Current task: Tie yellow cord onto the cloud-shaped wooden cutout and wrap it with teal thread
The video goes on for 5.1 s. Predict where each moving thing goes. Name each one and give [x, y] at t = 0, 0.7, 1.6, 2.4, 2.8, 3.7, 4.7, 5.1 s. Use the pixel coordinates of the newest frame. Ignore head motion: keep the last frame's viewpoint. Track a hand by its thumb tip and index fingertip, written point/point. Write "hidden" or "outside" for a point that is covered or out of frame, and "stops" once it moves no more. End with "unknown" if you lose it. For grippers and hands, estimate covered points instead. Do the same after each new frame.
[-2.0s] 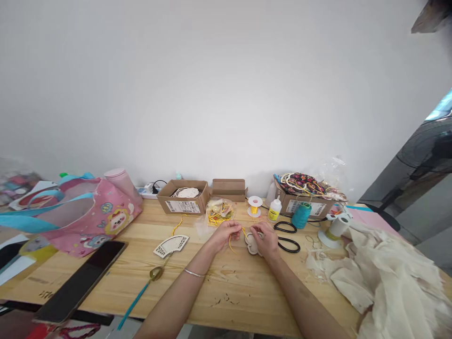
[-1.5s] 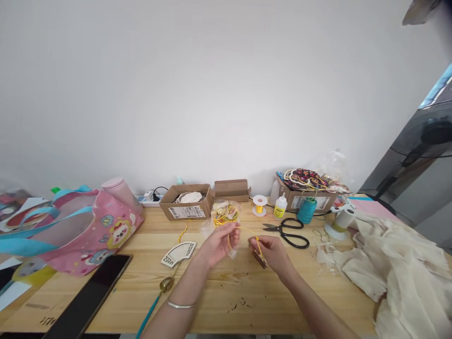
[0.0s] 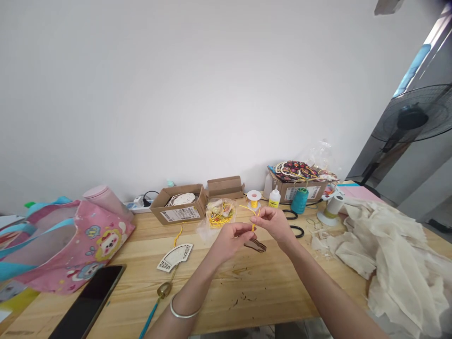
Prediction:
cloud-shaped wooden cutout: [255, 245] [251, 247] [259, 249] [251, 254] [240, 247] [258, 261] [248, 262] [246, 264]
yellow cord: [254, 221] [258, 223] [259, 215] [255, 224] [253, 223] [254, 229] stops
left hand: [257, 234]/[258, 237] [258, 239]/[256, 232] [256, 233]/[256, 223] [253, 240]/[255, 226] [254, 236]/[249, 226] [255, 245]/[256, 237] [250, 229]/[257, 233] [252, 231]/[258, 236]

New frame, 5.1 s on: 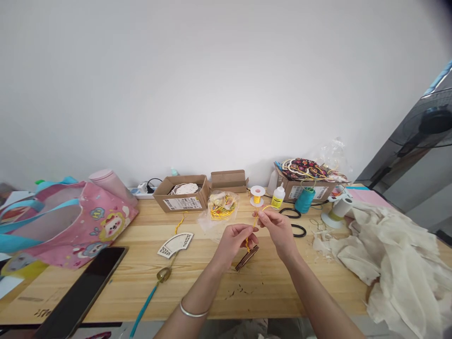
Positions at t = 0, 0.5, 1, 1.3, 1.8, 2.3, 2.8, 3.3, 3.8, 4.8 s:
left hand: [253, 227]/[259, 232] [252, 227]/[259, 234] [250, 225]/[257, 230] [247, 220]/[253, 225] [253, 226]/[259, 233] [254, 230]/[260, 237] [249, 224]/[254, 227] [252, 225]/[256, 233] [253, 229]/[257, 233] [253, 228]/[260, 234]
right hand: [259, 212]/[254, 217] [252, 218]/[254, 214] [253, 219]/[255, 212] [253, 217]/[253, 211] [263, 207]/[259, 202] [264, 204]/[261, 197] [263, 214]/[260, 205] [259, 221]/[257, 227] [260, 218]/[257, 226] [259, 216]/[256, 223]

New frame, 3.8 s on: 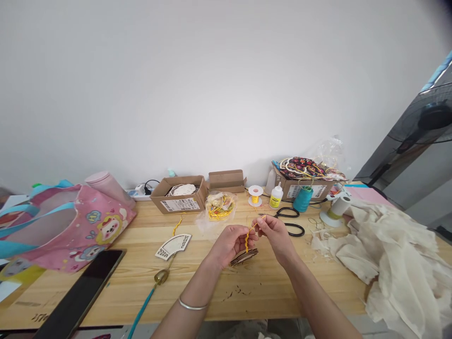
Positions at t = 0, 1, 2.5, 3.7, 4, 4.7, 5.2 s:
yellow cord: [249, 232] [250, 229] [241, 222] [238, 220] stops
left hand: [250, 230]/[254, 234] [249, 229]/[257, 235] [246, 224]/[246, 233] [239, 215]/[245, 217] [239, 215]/[245, 217] [242, 217]/[247, 218] [243, 217]/[248, 221]
right hand: [257, 219]/[254, 226] [256, 216]/[253, 224] [241, 215]/[243, 223] [244, 219]/[238, 217] [243, 219]/[238, 216] [246, 217]/[242, 216] [245, 218]/[242, 217]

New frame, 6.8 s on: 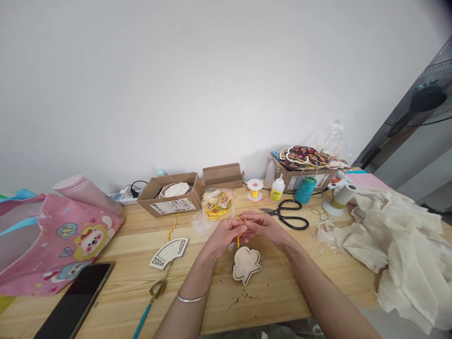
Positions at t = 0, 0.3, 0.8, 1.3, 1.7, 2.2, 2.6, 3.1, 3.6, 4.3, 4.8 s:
yellow cord: [242, 223] [244, 224] [246, 220] [245, 218] [243, 217] [246, 217] [245, 216] [244, 217] [245, 215] [250, 220] [249, 219]
left hand: [249, 226]/[255, 228] [250, 230]/[255, 232] [251, 226]/[255, 222] [249, 221]/[252, 220] [244, 219]/[245, 218] [247, 221]/[248, 220] [246, 219]/[249, 218] [245, 219]/[245, 219] [247, 219]/[249, 219] [252, 225]/[255, 222] [251, 224]/[253, 221]
right hand: [247, 223]/[238, 221] [249, 227]/[245, 228] [247, 219]/[247, 221] [246, 217]/[247, 221] [246, 220]/[241, 223] [249, 216]/[246, 218] [245, 219]/[242, 220] [258, 209]/[261, 220] [248, 217]/[245, 214] [253, 221]/[251, 220] [256, 221]/[254, 220]

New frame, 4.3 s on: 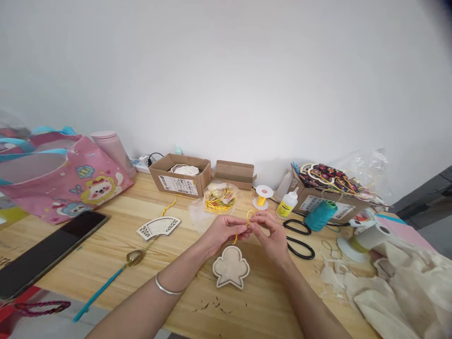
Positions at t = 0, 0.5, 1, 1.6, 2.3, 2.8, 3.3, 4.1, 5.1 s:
cloud-shaped wooden cutout: [231, 266] [231, 267] [231, 267] [230, 267] [229, 270] [227, 280] [231, 268] [231, 265] [230, 264]
yellow cord: [248, 221] [247, 220] [247, 220] [246, 220] [247, 224] [250, 236] [251, 229] [253, 226] [253, 232]
left hand: [248, 227]/[253, 226] [247, 226]/[250, 224] [247, 225]/[251, 224] [246, 227]/[250, 225] [247, 229]/[249, 229] [249, 241]/[254, 240] [252, 238]/[257, 229] [252, 230]/[257, 231] [249, 235]/[255, 242]
right hand: [250, 224]/[249, 222] [253, 224]/[252, 223] [250, 225]/[249, 223] [248, 225]/[246, 225] [250, 226]/[246, 220] [249, 240]/[247, 237] [251, 228]/[252, 229] stops

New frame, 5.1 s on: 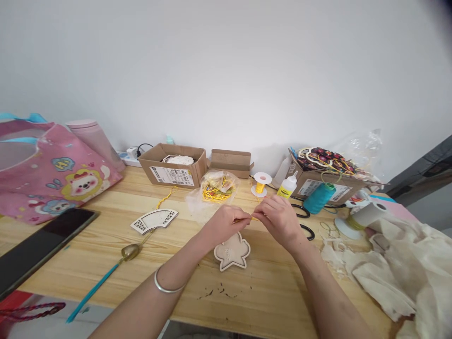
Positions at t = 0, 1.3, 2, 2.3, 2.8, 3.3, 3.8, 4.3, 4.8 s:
left hand: [250, 221]/[257, 227] [253, 219]/[256, 223] [250, 216]/[254, 217] [252, 217]/[253, 219] [252, 218]/[254, 220] [251, 219]/[253, 221] [252, 217]/[256, 218] [250, 216]/[253, 218] [252, 224]/[257, 228]
right hand: [253, 213]/[256, 215] [253, 209]/[251, 210] [254, 215]/[250, 204] [254, 216]/[247, 212] [255, 217]/[247, 215] [254, 220]/[248, 217] [254, 214]/[251, 216] [254, 212]/[250, 214] [255, 216]/[253, 218]

